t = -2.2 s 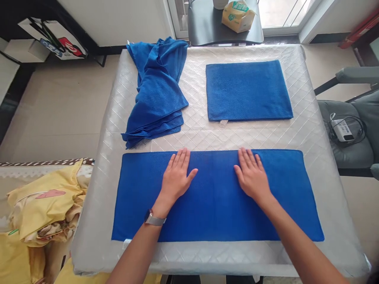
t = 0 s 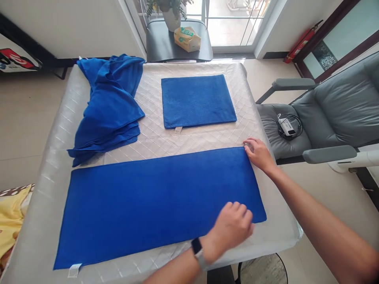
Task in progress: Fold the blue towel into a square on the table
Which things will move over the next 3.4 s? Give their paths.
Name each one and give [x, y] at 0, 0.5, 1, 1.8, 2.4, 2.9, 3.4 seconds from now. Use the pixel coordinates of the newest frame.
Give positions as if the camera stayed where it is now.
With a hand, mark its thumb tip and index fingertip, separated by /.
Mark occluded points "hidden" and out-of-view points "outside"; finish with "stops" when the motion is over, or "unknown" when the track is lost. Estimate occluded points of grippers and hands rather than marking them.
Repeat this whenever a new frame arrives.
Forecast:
blue towel with white tag: [167, 200] [169, 197] [176, 197] [216, 193] [207, 198] [171, 202] [162, 205]
left hand: [250, 223]/[244, 217] [267, 218]/[263, 217] [266, 220]/[267, 221] [314, 233]/[316, 236] [232, 245]/[237, 249] [120, 272]/[123, 278] [99, 261]/[103, 260]
right hand: [246, 146]/[242, 142] [247, 146]/[244, 146] [250, 146]/[246, 148] [278, 147]/[275, 144] [247, 149]/[241, 149] [129, 162]/[124, 165] [111, 167]/[112, 167]

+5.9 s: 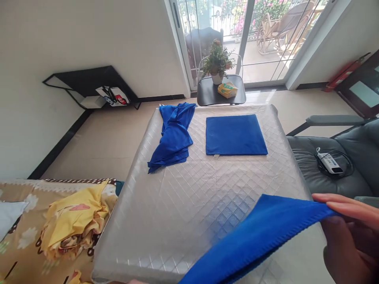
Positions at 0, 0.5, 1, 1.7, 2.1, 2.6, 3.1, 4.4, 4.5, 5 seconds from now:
blue towel with white tag: [261, 235] [239, 225] [224, 218] [213, 223] [212, 222] [212, 222] [213, 214] stops

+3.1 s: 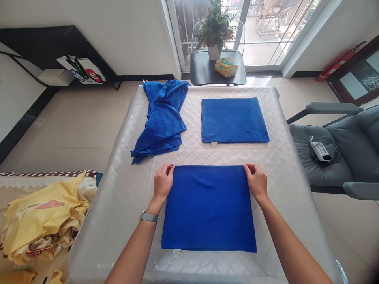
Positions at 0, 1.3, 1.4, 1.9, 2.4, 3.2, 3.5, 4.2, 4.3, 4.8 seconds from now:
left hand: [174, 167]/[175, 165] [194, 176]/[188, 163] [190, 175]/[183, 163] [196, 178]/[189, 164] [236, 187]/[229, 169] [191, 179]/[184, 165] [191, 179]/[184, 165] [242, 182]/[238, 166] [235, 181]/[230, 166] [191, 178]/[184, 165]
right hand: [245, 164]/[244, 167] [235, 178]/[238, 164] [235, 177]/[238, 163] [234, 180]/[238, 166] [235, 180]/[237, 166] [233, 181]/[238, 167] [230, 182]/[237, 167] [235, 182]/[237, 168] [234, 181]/[238, 166] [232, 180]/[238, 166]

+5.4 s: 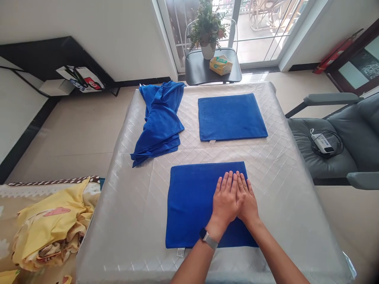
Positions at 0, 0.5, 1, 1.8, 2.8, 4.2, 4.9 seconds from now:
left hand: [237, 192]/[233, 174] [197, 209]/[187, 193] [186, 220]/[174, 205] [201, 232]/[193, 214] [233, 212]/[225, 193] [236, 208]/[229, 189] [188, 224]/[180, 208]
right hand: [231, 191]/[234, 176] [230, 189]/[234, 174] [235, 220]/[240, 202] [236, 224]/[242, 207] [237, 232]/[244, 213] [236, 206]/[242, 191] unknown

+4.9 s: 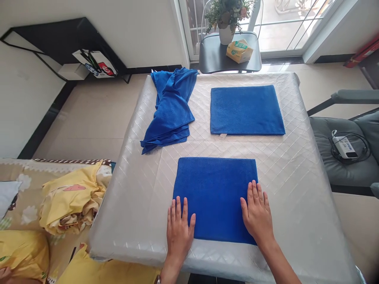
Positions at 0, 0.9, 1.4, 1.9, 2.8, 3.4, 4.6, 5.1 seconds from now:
left hand: [193, 215]/[186, 199] [220, 188]/[212, 173] [190, 202]/[179, 187] [238, 180]/[234, 162] [196, 173]/[188, 158] [194, 172]/[186, 158] [263, 180]/[262, 164] [228, 176]/[225, 160]

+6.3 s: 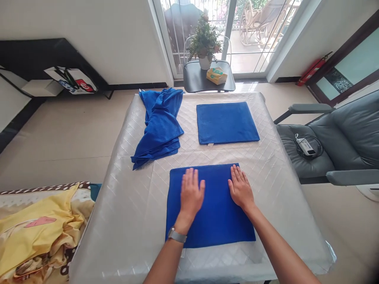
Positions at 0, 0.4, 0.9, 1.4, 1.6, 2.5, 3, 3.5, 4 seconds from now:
left hand: [205, 182]/[199, 170] [227, 177]/[223, 165] [187, 176]/[179, 165] [185, 176]/[179, 164] [185, 176]/[178, 165] [229, 181]/[225, 166] [187, 177]/[179, 165] [222, 175]/[212, 160] [219, 180]/[213, 166]

